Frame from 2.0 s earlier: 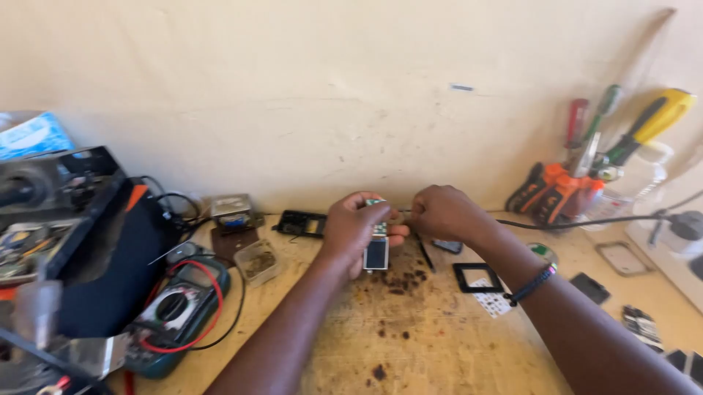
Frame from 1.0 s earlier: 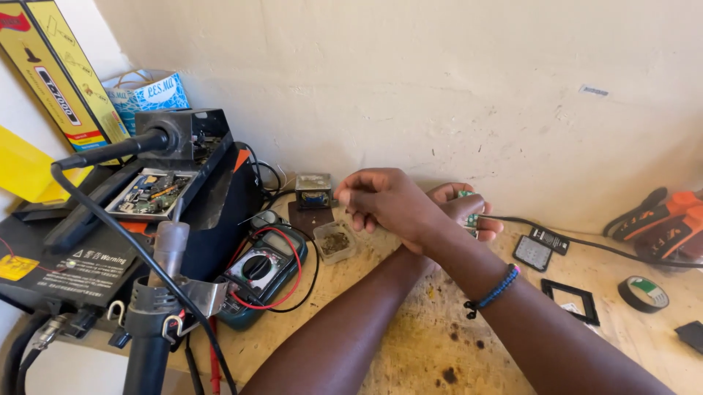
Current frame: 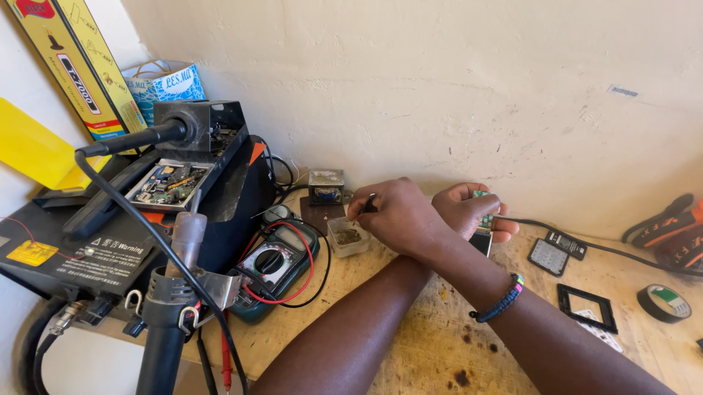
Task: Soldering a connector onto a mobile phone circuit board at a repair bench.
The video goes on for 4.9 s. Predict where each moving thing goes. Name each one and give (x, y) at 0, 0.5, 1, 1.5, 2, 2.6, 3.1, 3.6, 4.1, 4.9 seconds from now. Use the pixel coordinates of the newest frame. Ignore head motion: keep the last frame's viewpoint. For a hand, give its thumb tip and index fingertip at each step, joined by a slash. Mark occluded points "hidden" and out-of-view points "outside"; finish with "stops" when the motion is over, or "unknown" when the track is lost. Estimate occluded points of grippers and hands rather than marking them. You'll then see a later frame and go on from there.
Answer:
dark metal tweezers: (368, 204) (364, 206) (367, 201) (557, 165) (553, 180) (557, 185) (561, 184) (560, 184) (561, 184) (565, 186)
right hand: (362, 215)/(348, 216) (356, 219)/(348, 222) (354, 218)/(348, 216) (534, 168)/(537, 164) (537, 178)/(543, 176) (535, 183)/(545, 179) (537, 185)/(549, 180) (540, 186)/(554, 182) (538, 191)/(554, 181) (536, 195)/(558, 189)

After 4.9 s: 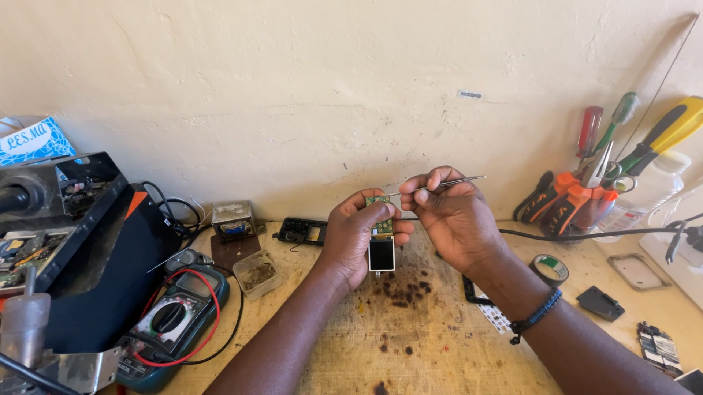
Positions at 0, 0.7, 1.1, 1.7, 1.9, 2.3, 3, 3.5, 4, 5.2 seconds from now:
left hand: (392, 209)/(386, 199) (393, 211)/(389, 199) (394, 211)/(389, 199) (395, 211)/(390, 199) (396, 211)/(391, 200) (396, 212)/(391, 200) (396, 212)/(392, 201) (395, 212)/(390, 200) (399, 214)/(394, 203) (401, 218)/(400, 207)
right hand: (418, 197)/(434, 189) (422, 194)/(438, 186) (427, 193)/(438, 183) (424, 190)/(434, 178) (419, 189)/(428, 177) (416, 189)/(427, 178) (416, 193)/(429, 180) (422, 187)/(432, 174) (420, 180)/(429, 174) (420, 176)/(429, 175)

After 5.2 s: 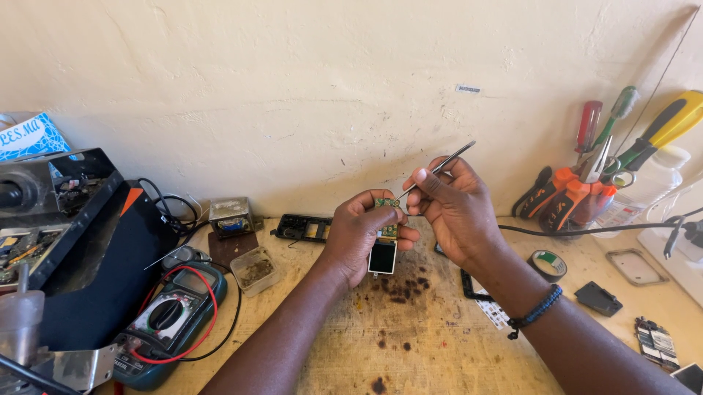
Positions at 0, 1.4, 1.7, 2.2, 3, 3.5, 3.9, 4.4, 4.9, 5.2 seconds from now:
green phone circuit board with screen: (384, 237) (384, 237) (384, 237) (383, 236) (381, 236) (380, 234) (379, 233) (375, 230) stops
dark metal tweezers: (435, 170) (435, 176) (434, 174) (436, 176) (440, 176) (443, 174) (439, 177) (439, 184) stops
left hand: (400, 214)/(398, 203) (400, 214)/(398, 204) (400, 213)/(398, 202) (398, 213)/(396, 202) (398, 212)/(395, 201) (395, 210)/(392, 198) (393, 207)/(388, 198) (389, 204)/(385, 196) (387, 202)/(383, 195) (385, 200)/(381, 192)
right hand: (419, 172)/(428, 171) (423, 181)/(425, 165) (423, 179)/(425, 164) (426, 179)/(427, 166) (435, 185)/(432, 163) (434, 185)/(430, 171) (428, 187)/(425, 174) (423, 192)/(412, 179) stops

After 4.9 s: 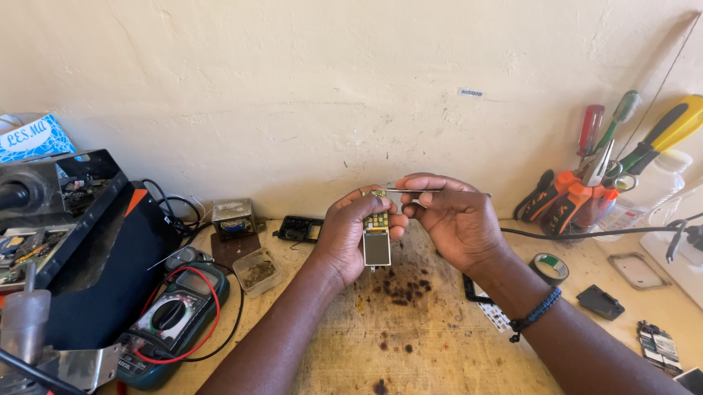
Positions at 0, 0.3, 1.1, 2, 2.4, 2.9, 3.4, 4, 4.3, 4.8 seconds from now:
right hand: (422, 198)/(407, 183) (427, 197)/(412, 182) (428, 193)/(416, 177) (428, 183)/(425, 173) (431, 190)/(424, 174) stops

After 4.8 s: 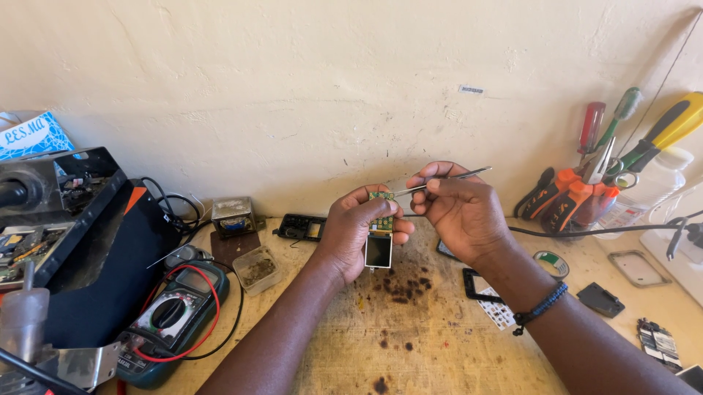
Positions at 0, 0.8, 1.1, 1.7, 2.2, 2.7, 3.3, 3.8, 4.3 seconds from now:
green phone circuit board with screen: (380, 232) (380, 232) (380, 232) (378, 231) (377, 229) (350, 213) (373, 228) (409, 225) hidden
dark metal tweezers: (443, 181) (442, 180) (444, 180) (443, 180) (442, 181) (423, 231) (402, 275) stops
black corded soldering iron: (10, 193) (10, 193) (10, 193) (10, 193) (10, 193) (10, 193) (10, 193) (10, 193) (42, 198)
left hand: (395, 207)/(392, 196) (397, 208)/(394, 198) (396, 208)/(393, 198) (394, 207)/(391, 196) (391, 204)/(387, 193) (362, 188)/(356, 178) (385, 201)/(384, 192) (424, 207)/(413, 206) (378, 201)/(376, 199)
right hand: (433, 188)/(426, 173) (432, 183)/(425, 172) (434, 186)/(427, 170) (429, 179)/(426, 170) (428, 177)/(429, 168) (416, 236)/(409, 222) (416, 206)/(427, 203) (181, 221)/(165, 202) (45, 206)/outside

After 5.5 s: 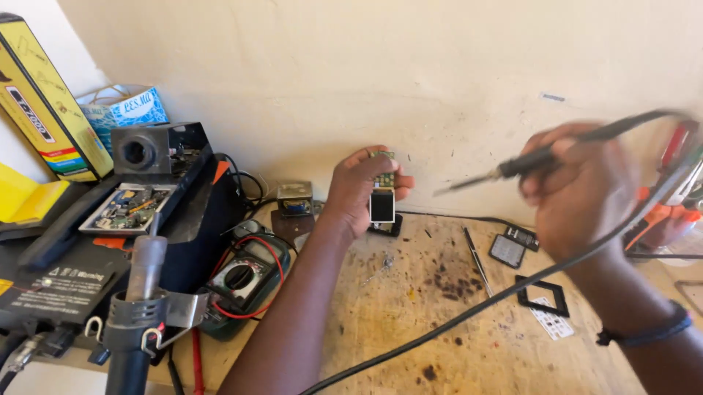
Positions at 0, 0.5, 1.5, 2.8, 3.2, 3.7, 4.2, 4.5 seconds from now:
green phone circuit board with screen: (382, 189) (372, 185) (330, 167) (338, 170) (338, 170) (360, 182) (367, 187) (382, 197)
black corded soldering iron: (533, 162) (448, 235) (383, 244) (396, 236) (398, 228) (515, 159) (471, 209) (473, 210)
left hand: (398, 167)/(390, 157) (386, 161)/(382, 149) (336, 139)/(329, 129) (346, 142)/(340, 131) (348, 142)/(341, 131) (372, 160)/(368, 149) (384, 165)/(379, 153) (399, 178)/(396, 165)
right hand: (571, 149)/(550, 160) (450, 226)/(448, 224) (343, 289)/(368, 282) (392, 273)/(387, 273) (393, 260)/(380, 266) (527, 135)/(517, 150) (468, 184)/(465, 194) (472, 188)/(472, 193)

